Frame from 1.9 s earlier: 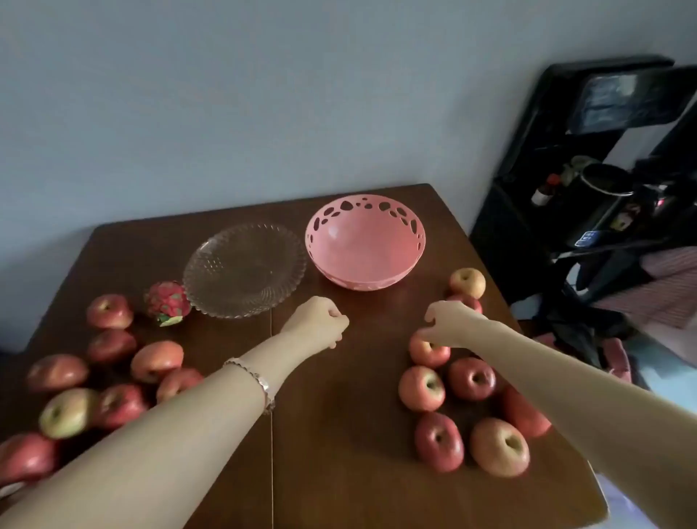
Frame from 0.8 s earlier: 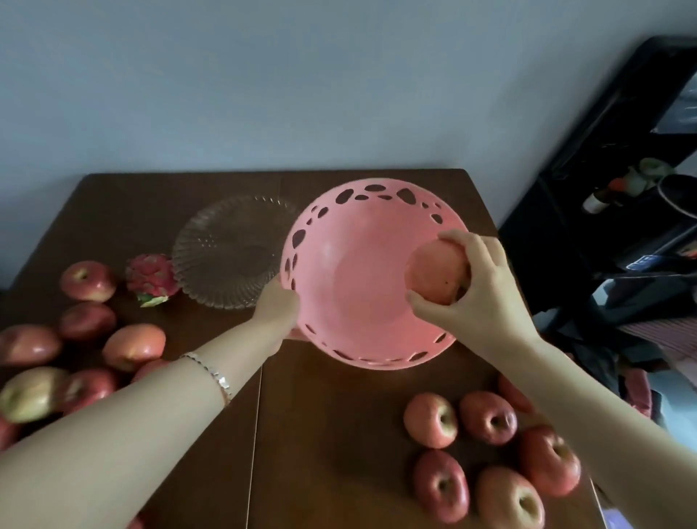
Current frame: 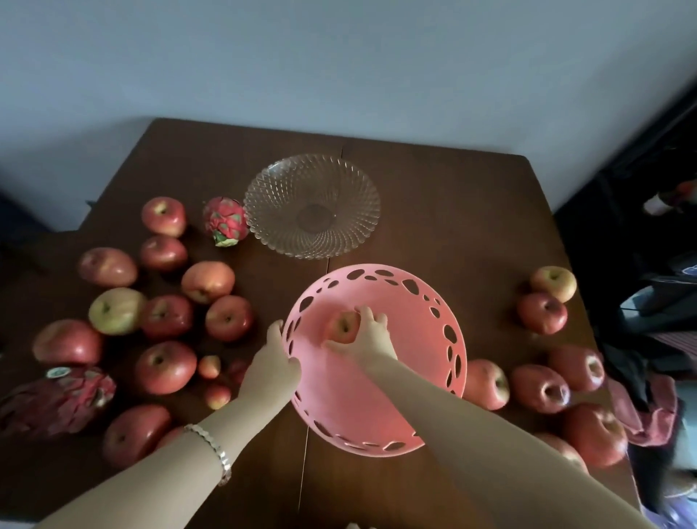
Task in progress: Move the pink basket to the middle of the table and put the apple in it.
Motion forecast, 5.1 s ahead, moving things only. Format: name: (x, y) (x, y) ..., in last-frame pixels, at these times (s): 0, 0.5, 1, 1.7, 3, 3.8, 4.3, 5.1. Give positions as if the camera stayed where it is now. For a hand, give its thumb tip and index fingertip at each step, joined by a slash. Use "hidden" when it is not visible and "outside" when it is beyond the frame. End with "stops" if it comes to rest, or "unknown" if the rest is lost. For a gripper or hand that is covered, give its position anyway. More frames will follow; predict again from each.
red-yellow apple: (485, 384) (485, 384) (490, 309) (396, 339) (398, 331) stops
dark red apple: (540, 388) (540, 388) (540, 388) (540, 388) (370, 362) (340, 362) (341, 364) (339, 368)
oblong red apple: (488, 443) (488, 443) (488, 443) (488, 443) (488, 443) (408, 358) (384, 375) (390, 380)
large pale orange apple: (560, 455) (560, 455) (560, 455) (560, 455) (560, 455) (560, 455) (560, 455) (544, 467)
left hand: (286, 360)/(282, 321) (356, 349)/(363, 307) (365, 341)/(363, 295) (366, 369)/(384, 325) (404, 405)/(387, 347) (362, 390)/(347, 362) (366, 393)/(339, 351) (373, 385)/(359, 338)
right hand: (323, 342)/(354, 308) (487, 369)/(489, 335) (467, 334)/(491, 278) (385, 352)/(398, 294) (490, 429)/(498, 398) (397, 394)/(412, 325) (379, 397)/(389, 357) (556, 503)/(521, 436)

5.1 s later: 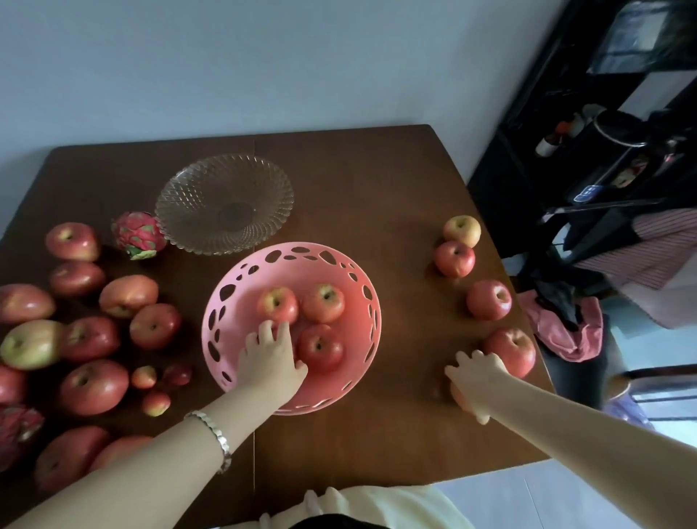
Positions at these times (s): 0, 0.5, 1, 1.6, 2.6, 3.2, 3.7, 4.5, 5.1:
large pale orange apple: (469, 390) (335, 297) (238, 305) (237, 316) (241, 316) (238, 319) (229, 306) (232, 322) (232, 322)
round red apple: (454, 259) (454, 259) (454, 259) (454, 259) (346, 231) (251, 276) (263, 269) stops
yellow apple: (462, 230) (462, 230) (462, 230) (462, 230) (462, 230) (462, 230) (462, 230) (356, 210) (297, 260)
left hand: (302, 355)/(285, 315) (350, 339)/(329, 259) (274, 308)/(248, 307) (263, 341)/(242, 309) (264, 345)/(242, 312) (257, 289)/(231, 259) (283, 276)/(266, 252) (280, 278)/(264, 244) (282, 270)/(265, 239)
right hand: (481, 417)/(450, 370) (315, 276)/(327, 282) (286, 300)/(281, 303) (308, 316)/(304, 321) (338, 259)/(336, 212) (259, 293)/(249, 264) (354, 242)/(346, 227) (345, 232)/(351, 194) (289, 278)/(299, 245)

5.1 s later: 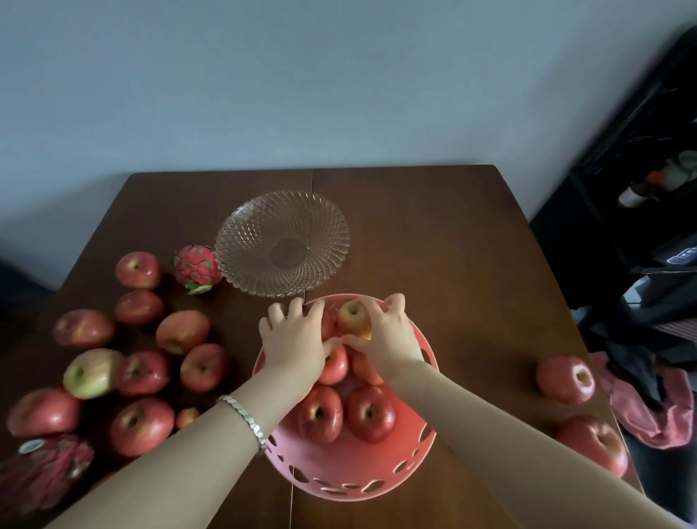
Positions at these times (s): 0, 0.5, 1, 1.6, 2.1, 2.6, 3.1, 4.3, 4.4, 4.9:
round red apple: (320, 322) (307, 332) stops
pinkish red apple: (565, 380) (565, 380) (491, 332) (397, 346) (408, 346) (409, 351) (409, 347) (401, 348) stops
large red apple: (592, 447) (592, 447) (592, 447) (592, 447) (592, 447) (573, 445) (407, 411) (398, 397) (404, 400) (410, 399)
left hand: (337, 327)/(321, 290) (357, 363)/(353, 330) (360, 359)/(355, 320) (379, 346)/(385, 309) (405, 368)/(395, 332) (412, 360)/(409, 322) (399, 349)/(411, 323) (431, 407)/(382, 376) (438, 409)/(382, 382) (441, 407)/(384, 382)
right hand: (343, 337)/(356, 299) (498, 343)/(501, 318) (467, 350)/(497, 303) (387, 379)/(395, 319) (490, 394)/(469, 347) (553, 471)/(562, 408) (379, 435)/(407, 372) (429, 353)/(380, 346) stops

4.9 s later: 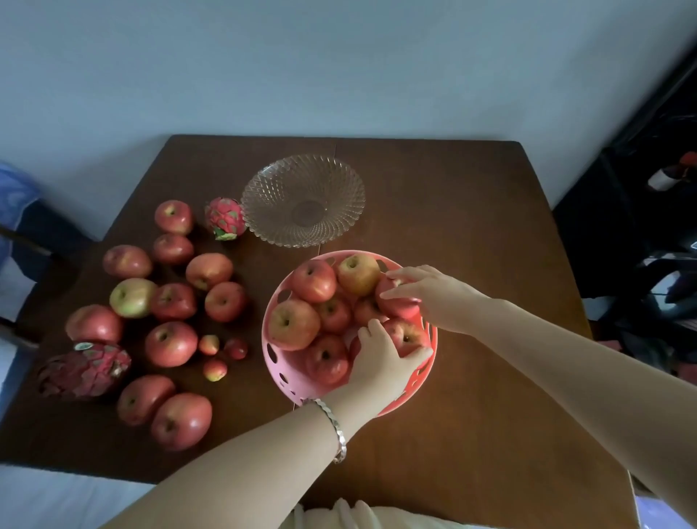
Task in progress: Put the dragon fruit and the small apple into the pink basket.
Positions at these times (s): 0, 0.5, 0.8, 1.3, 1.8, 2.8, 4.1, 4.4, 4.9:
large rosy apple: (171, 344) (171, 344) (171, 344) (162, 327) (273, 320) (317, 378) (312, 376) stops
red-orange apple: (225, 302) (225, 302) (225, 302) (217, 294) (351, 354) (365, 384) (366, 392) stops
large dark dragon fruit: (85, 371) (85, 371) (85, 371) (85, 371) (85, 371) (85, 371) (85, 371) (85, 371) (105, 371)
left hand: (430, 345)/(382, 324) (240, 325)/(233, 302) (189, 350)/(165, 318) (178, 338)/(154, 302) (286, 346)/(273, 287) (325, 396)/(337, 350) (295, 375)/(306, 330) (144, 359)/(139, 325) (103, 388)/(132, 335)
right hand: (429, 300)/(377, 293) (318, 307)/(296, 304) (233, 312)/(227, 297) (192, 310)/(224, 275) (323, 389)/(334, 322) (354, 392)/(342, 347) (314, 341)/(315, 328) (212, 325)/(212, 319) (189, 333)/(190, 331)

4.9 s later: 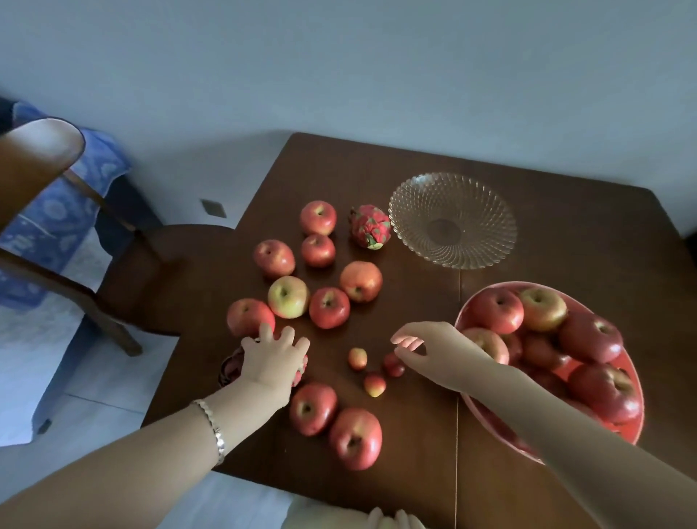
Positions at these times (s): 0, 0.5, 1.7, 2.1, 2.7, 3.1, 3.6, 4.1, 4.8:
large dark dragon fruit: (262, 368) (502, 349) (547, 350) (533, 346) (548, 355) stops
small yellow-orange apple: (357, 358) (357, 358) (357, 358) (357, 358) hidden hidden hidden (504, 298) hidden
small red-yellow apple: (375, 384) (375, 384) (375, 384) (375, 384) (375, 384) (375, 384) (406, 348) (530, 328) (567, 311)
small dark red apple: (393, 364) (393, 364) (393, 364) (393, 364) (393, 364) (389, 367) (545, 319) (584, 329) (601, 348)
left hand: (280, 389)/(302, 336) (468, 387)/(539, 311) (542, 411)/(508, 329) (540, 410)/(508, 326) (412, 339)/(410, 322) (376, 402)/(380, 364) (422, 353)/(399, 339) (554, 348)/(519, 322) (579, 318)/(588, 293)
right hand: (397, 348)/(389, 345) (530, 286)/(475, 306) (544, 384)/(541, 327) (539, 386)/(529, 308) (486, 334)/(471, 290) (400, 371)/(390, 350) (513, 320)/(531, 301) (579, 333)/(570, 300) (588, 357)/(590, 335)

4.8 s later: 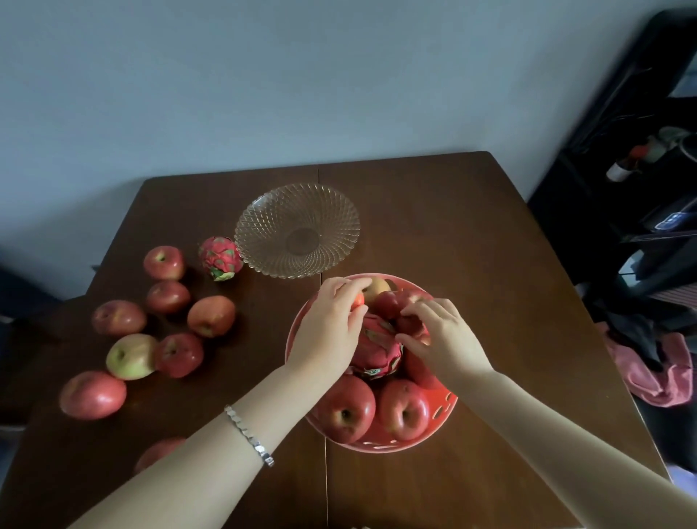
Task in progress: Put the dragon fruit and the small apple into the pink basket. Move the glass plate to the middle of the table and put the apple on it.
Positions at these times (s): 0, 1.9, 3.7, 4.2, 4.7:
pink perforated basket: (372, 362) (414, 295) (435, 208) stops
clear glass plate: (297, 230) (297, 230) (308, 276) (322, 320) (338, 370)
small red-yellow apple: (355, 301) (399, 240) hidden hidden hidden
small dark red apple: (409, 323) (455, 264) hidden hidden hidden
left hand: (363, 306)/(370, 279) (352, 237)/(358, 263) (295, 330)/(294, 324) unknown
right hand: (396, 336)/(400, 313) (464, 239)/(467, 262) (395, 290)/(383, 287) (352, 338)/(343, 336) (271, 337)/(265, 331)

